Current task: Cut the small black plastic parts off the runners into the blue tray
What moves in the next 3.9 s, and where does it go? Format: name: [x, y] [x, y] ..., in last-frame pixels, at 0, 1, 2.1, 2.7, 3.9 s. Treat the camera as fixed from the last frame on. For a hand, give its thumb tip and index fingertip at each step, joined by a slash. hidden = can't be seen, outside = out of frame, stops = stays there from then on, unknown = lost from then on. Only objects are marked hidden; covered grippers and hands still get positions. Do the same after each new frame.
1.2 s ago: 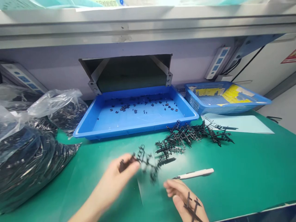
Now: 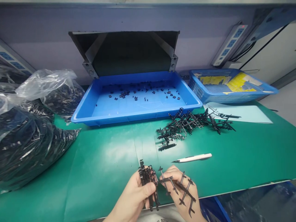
bunch of empty black plastic runners: [183, 190] [211, 181] hidden [192, 174] [172, 193]
bundle of black plastic strips: [147, 179] [144, 145] [140, 172] [126, 137] [118, 129]
left hand: [155, 180]/[153, 182] [158, 150]/[148, 152] [149, 168]/[151, 172] [129, 142]/[129, 144] [139, 142]/[135, 153]
right hand: [164, 177]/[162, 182] [188, 168]/[178, 163] unknown

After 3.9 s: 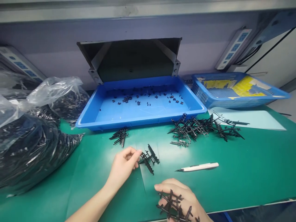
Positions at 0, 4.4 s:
left hand: [141, 150]/[137, 160] [150, 171]/[148, 180]

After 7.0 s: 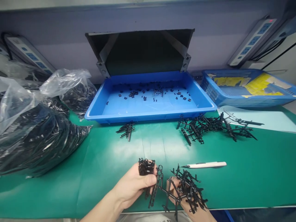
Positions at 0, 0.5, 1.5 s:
bundle of black plastic strips: [147, 171] [139, 153] [132, 129]
left hand: [157, 176]/[156, 172] [146, 150]/[146, 153] [196, 154]/[195, 155]

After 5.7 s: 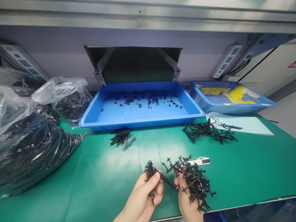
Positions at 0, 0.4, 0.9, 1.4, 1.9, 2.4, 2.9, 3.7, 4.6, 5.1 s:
bunch of empty black plastic runners: hidden hidden hidden hidden [171, 172] [166, 175] [164, 185] [216, 162] [201, 175] [185, 184]
bundle of black plastic strips: [151, 177] [135, 179] [118, 177] [134, 174] [148, 166] [145, 172] [141, 174] [130, 134] [127, 141] [127, 141]
bundle of black plastic strips: hidden hidden hidden hidden hidden hidden hidden hidden [155, 164] [160, 180]
left hand: [161, 173]/[159, 176] [138, 174]/[136, 173] [126, 171]/[125, 174] [146, 167]/[143, 177] [163, 171]/[156, 168] [157, 171]/[153, 183] [146, 168]/[147, 172] [130, 135]/[127, 129] [162, 158]/[159, 161] [161, 167]/[160, 167]

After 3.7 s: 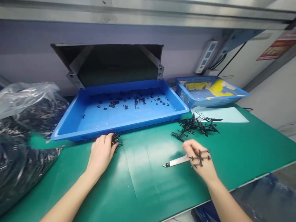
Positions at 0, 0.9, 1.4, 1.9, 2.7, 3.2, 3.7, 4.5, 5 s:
bunch of empty black plastic runners: [200, 158] [185, 175] [171, 187] [177, 198] [228, 176] [186, 184] [177, 187] [247, 195] [274, 171]
bundle of black plastic strips: [116, 140] [113, 147] stops
bundle of black plastic strips: hidden [138, 172] [144, 188] [143, 173] [194, 126] [136, 187] [130, 185] [165, 164] [223, 153]
left hand: [115, 142]/[112, 135] [145, 165]/[143, 168] [145, 175]/[145, 173] [157, 178]/[150, 181] [192, 125]/[191, 125] [150, 174]/[152, 164] [140, 178]/[139, 188] [176, 159]/[173, 163] [216, 153]/[221, 154]
right hand: [184, 145]/[183, 151] [167, 156]/[160, 166] [153, 175]/[147, 177] [166, 189]/[157, 199] [214, 166]/[207, 164] [170, 182]/[165, 181] [164, 188]/[161, 177] [250, 199]/[230, 190] [261, 162]/[250, 158]

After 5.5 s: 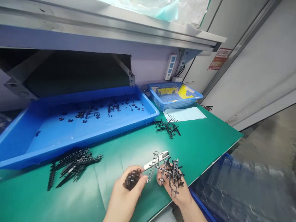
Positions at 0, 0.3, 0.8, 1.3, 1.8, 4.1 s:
bunch of empty black plastic runners: [174, 175] [157, 187] [154, 183] [149, 193] [152, 189] [153, 183]
bundle of black plastic strips: [132, 179] [116, 195] [108, 192] [106, 208] [80, 154] hidden
left hand: [145, 175]/[144, 172] [126, 180]/[129, 186] [117, 178]/[116, 180] [119, 202]/[124, 207] [86, 150]/[86, 146] unknown
right hand: [167, 169]/[163, 172] [149, 180]/[146, 182] [144, 186]/[142, 188] [140, 202]/[138, 207] [148, 204]/[147, 216] [147, 179]/[142, 182]

